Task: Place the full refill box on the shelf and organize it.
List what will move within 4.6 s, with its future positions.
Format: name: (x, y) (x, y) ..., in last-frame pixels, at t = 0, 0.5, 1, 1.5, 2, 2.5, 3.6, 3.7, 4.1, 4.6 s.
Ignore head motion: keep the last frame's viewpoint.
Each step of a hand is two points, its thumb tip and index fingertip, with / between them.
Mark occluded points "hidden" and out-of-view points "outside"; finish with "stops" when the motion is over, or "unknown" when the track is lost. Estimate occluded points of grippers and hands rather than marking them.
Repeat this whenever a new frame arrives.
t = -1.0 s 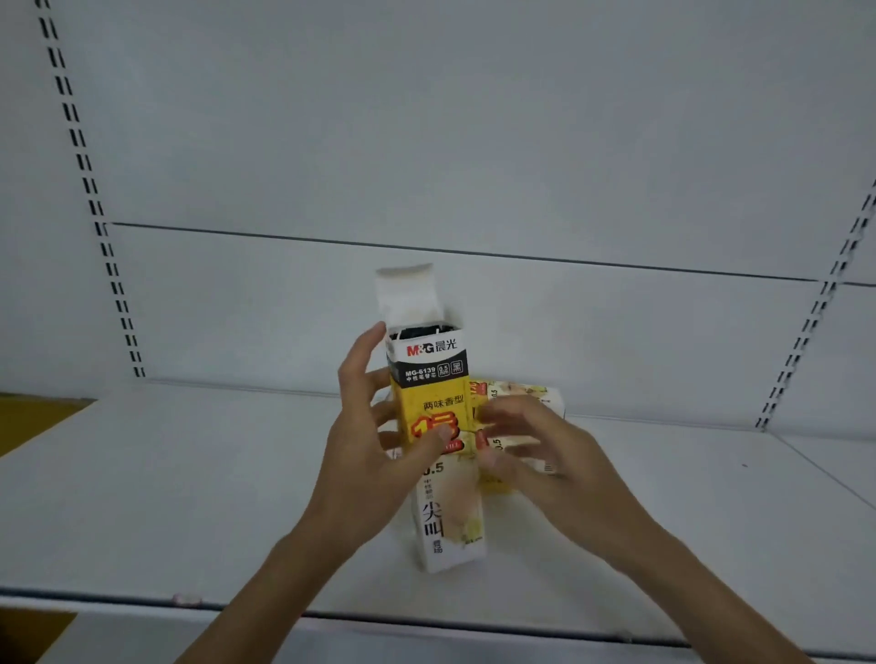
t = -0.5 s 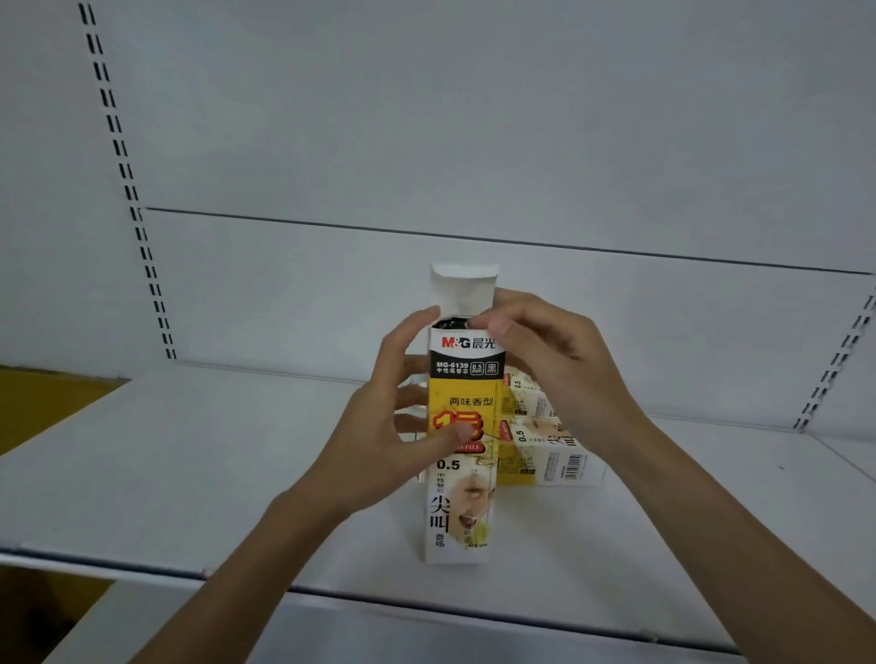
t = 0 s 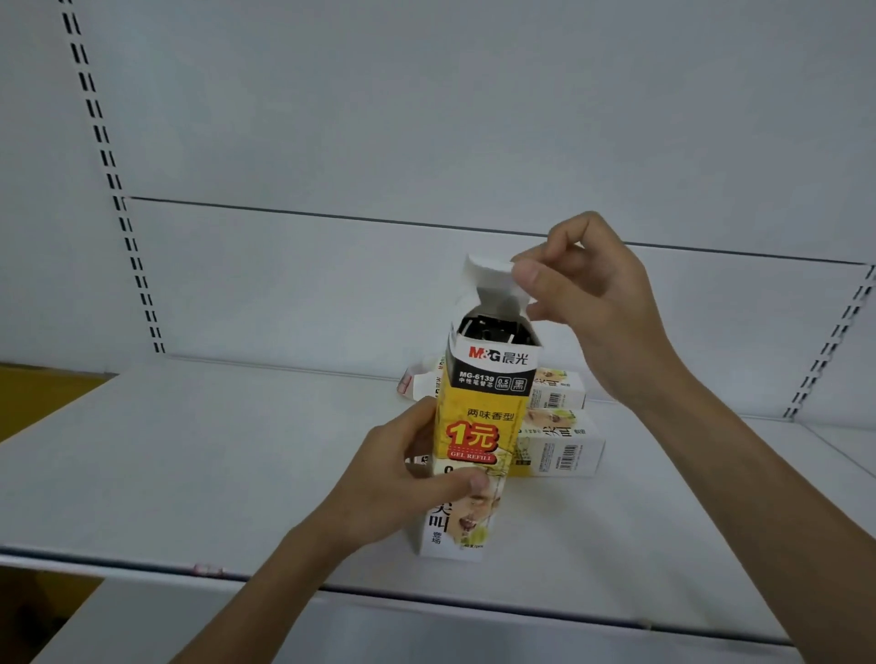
yellow and white pen refill box: (475, 438) (464, 445) (458, 439) (439, 416) (505, 480) (498, 452) (515, 470) stops
yellow and white pen refill box: (527, 441) (527, 441) (527, 441) (527, 441) (527, 441) (500, 406) (511, 410) stops
yellow and white pen refill box: (537, 387) (537, 387) (537, 387) (537, 387) (537, 387) (537, 387) (523, 321) (504, 343) (471, 420) (465, 481)
left hand: (495, 480)/(480, 413) (500, 430)/(469, 299) (491, 428)/(445, 312) (455, 374)/(378, 334) (456, 515)/(429, 413) (443, 476)/(421, 372) (522, 354)/(435, 280) (507, 339)/(410, 277) (488, 438)/(397, 292) (483, 466)/(453, 312)
right hand: (502, 271)/(542, 257) (492, 306)/(466, 277) (475, 314)/(459, 309) (443, 516)/(489, 394) (558, 502)/(582, 407) (544, 471)/(549, 428) (525, 415)/(577, 359) (491, 456)/(547, 372) (471, 528)/(479, 372) (478, 393)/(477, 322)

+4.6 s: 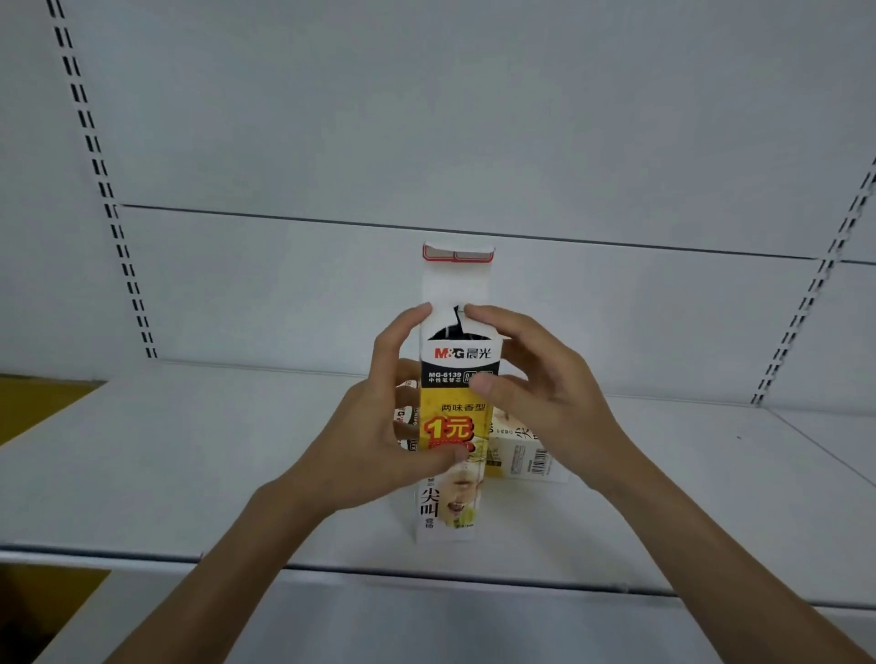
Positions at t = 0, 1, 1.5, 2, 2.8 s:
yellow and white pen refill box: (495, 449) (495, 449) (495, 449) (495, 449) (479, 389)
yellow and white pen refill box: (495, 390) (495, 390) (495, 390) (495, 390) (479, 367)
yellow and white pen refill box: (454, 431) (453, 424) (451, 426) (466, 468) (479, 434)
left hand: (471, 447)/(441, 306) (479, 443)/(419, 316) (481, 417)/(428, 298) (429, 432)/(368, 396) (444, 469)/(433, 372)
right hand: (465, 379)/(463, 315) (485, 299)/(464, 295) (466, 367)/(453, 313) (493, 524)/(493, 439) (518, 469)/(527, 387)

